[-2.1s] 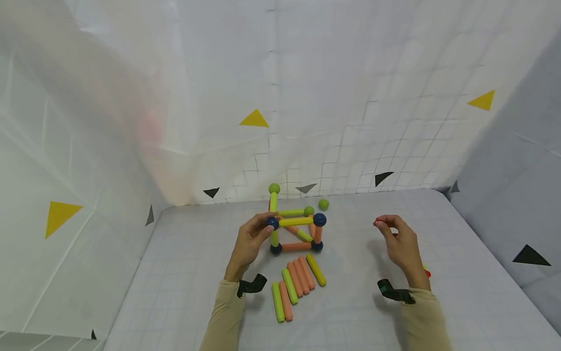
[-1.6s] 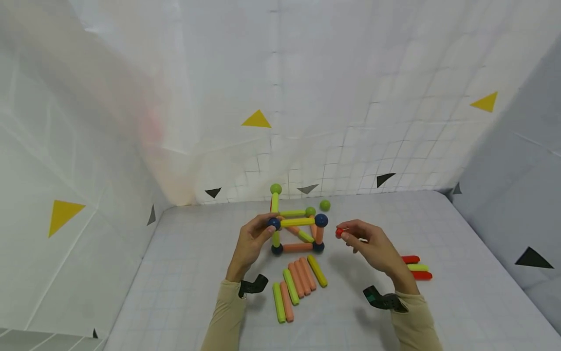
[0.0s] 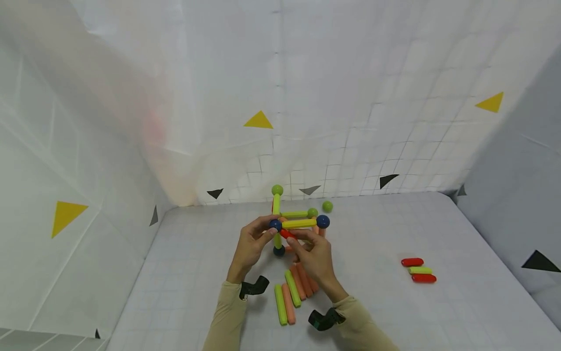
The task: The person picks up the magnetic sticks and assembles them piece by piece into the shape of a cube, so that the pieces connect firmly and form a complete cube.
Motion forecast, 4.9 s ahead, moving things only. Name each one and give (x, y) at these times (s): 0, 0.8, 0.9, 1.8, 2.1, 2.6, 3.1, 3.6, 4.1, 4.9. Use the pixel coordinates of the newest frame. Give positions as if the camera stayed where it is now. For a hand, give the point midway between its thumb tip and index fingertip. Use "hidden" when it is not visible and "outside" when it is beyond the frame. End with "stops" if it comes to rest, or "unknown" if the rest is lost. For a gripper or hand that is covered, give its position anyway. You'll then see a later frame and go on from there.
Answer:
long yellow magnetic stick: (320, 274) (319, 273) (319, 273) (310, 261) (307, 251) (308, 249) (309, 250) (315, 248) (310, 249) (306, 249)
right hand: (294, 237) (325, 267) (326, 271) (315, 263) (313, 256) (311, 251) (313, 253) (316, 254) (320, 256) (308, 250)

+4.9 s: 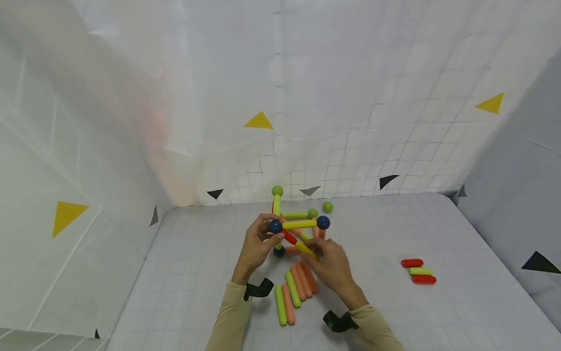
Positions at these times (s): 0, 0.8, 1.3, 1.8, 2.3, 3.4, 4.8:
magnetic stick-and-ball cube frame: (299, 229) (298, 228) (298, 229) (298, 228) (294, 223) (285, 209) (286, 211)
short red magnetic stick: (290, 238) (290, 233) (289, 233) (289, 233) (283, 226) (263, 207) (264, 208)
long yellow magnetic stick: (306, 250) (307, 243) (306, 241) (306, 240) (301, 237) (276, 228) hidden
left hand: (288, 226) (288, 226) (285, 224) (284, 241) (280, 241) (291, 217) (289, 222)
right hand: (308, 251) (306, 239) (317, 238) (330, 245) (324, 246) (292, 267) (313, 237)

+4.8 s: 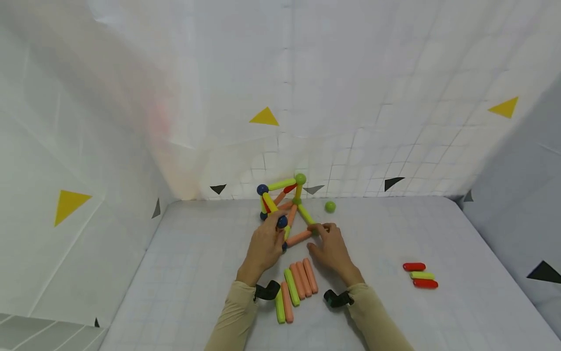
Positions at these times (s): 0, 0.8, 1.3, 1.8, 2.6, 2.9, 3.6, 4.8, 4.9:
long lime-green magnetic stick: (280, 306) (280, 306) (278, 304) (294, 293) (301, 275) (304, 245) (294, 222) stops
long salmon-pink magnetic stick: (288, 302) (288, 302) (288, 312) (307, 306) (308, 294) stops
left hand: (291, 221) (277, 222) (277, 222) (278, 222) (280, 221) (281, 222) (284, 226) stops
right hand: (314, 237) (307, 245) (277, 289) (294, 282) (307, 260) (319, 233) (312, 219) (324, 212) (336, 209)

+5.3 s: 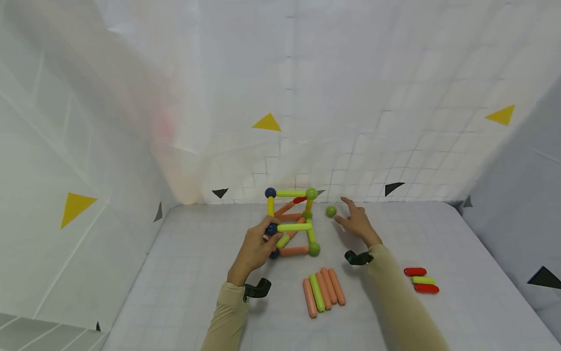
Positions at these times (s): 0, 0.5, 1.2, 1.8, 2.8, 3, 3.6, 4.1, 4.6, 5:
green magnetic ball: (330, 211) (333, 219) (319, 226) stops
long salmon-pink magnetic stick: (337, 287) (337, 287) (337, 287) (337, 287) (338, 287) (339, 291) (336, 266) (321, 244) (316, 240) (316, 238)
right hand: (344, 207) (334, 220) (321, 224) (320, 223) (336, 277) (337, 281) (336, 257) (323, 237) (320, 232) (317, 240)

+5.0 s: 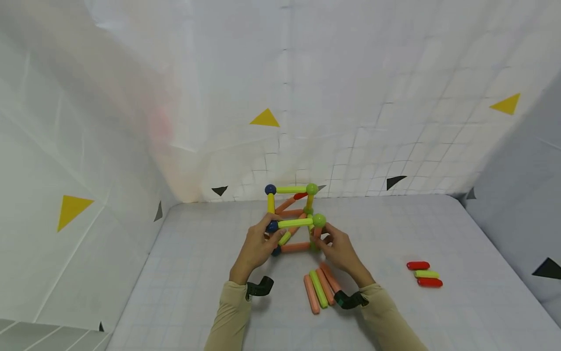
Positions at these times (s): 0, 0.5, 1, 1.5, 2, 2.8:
short red magnetic stick: (418, 265) (418, 265) (418, 265) (418, 265) (416, 268) (405, 232)
right hand: (319, 236) (318, 240) (343, 232) (406, 247) (411, 252) (405, 228)

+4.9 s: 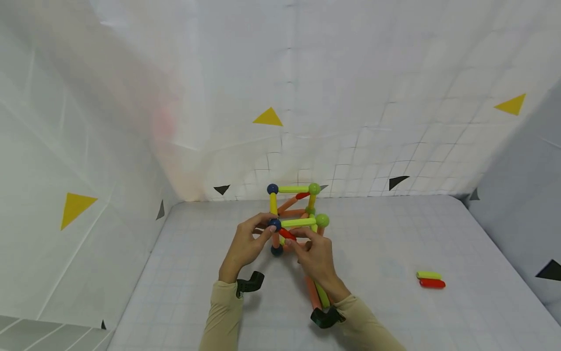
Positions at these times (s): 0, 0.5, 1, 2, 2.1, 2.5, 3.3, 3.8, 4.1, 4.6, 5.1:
long lime-green magnetic stick: (323, 295) (323, 295) (323, 295) (321, 284) (322, 284) (318, 279) (319, 279) (305, 253) (304, 249) (304, 244) (301, 237)
long salmon-pink magnetic stick: (328, 289) (328, 289) (328, 288) (339, 303) (341, 304) (343, 306) (343, 306) hidden hidden hidden hidden
long salmon-pink magnetic stick: (338, 290) (338, 290) (331, 277) (348, 283) (350, 284) (360, 287) stops
right hand: (293, 238) (324, 256) (330, 282) (325, 282) (323, 281) (316, 279) (316, 271) (302, 253) (299, 247) (300, 241) (298, 235)

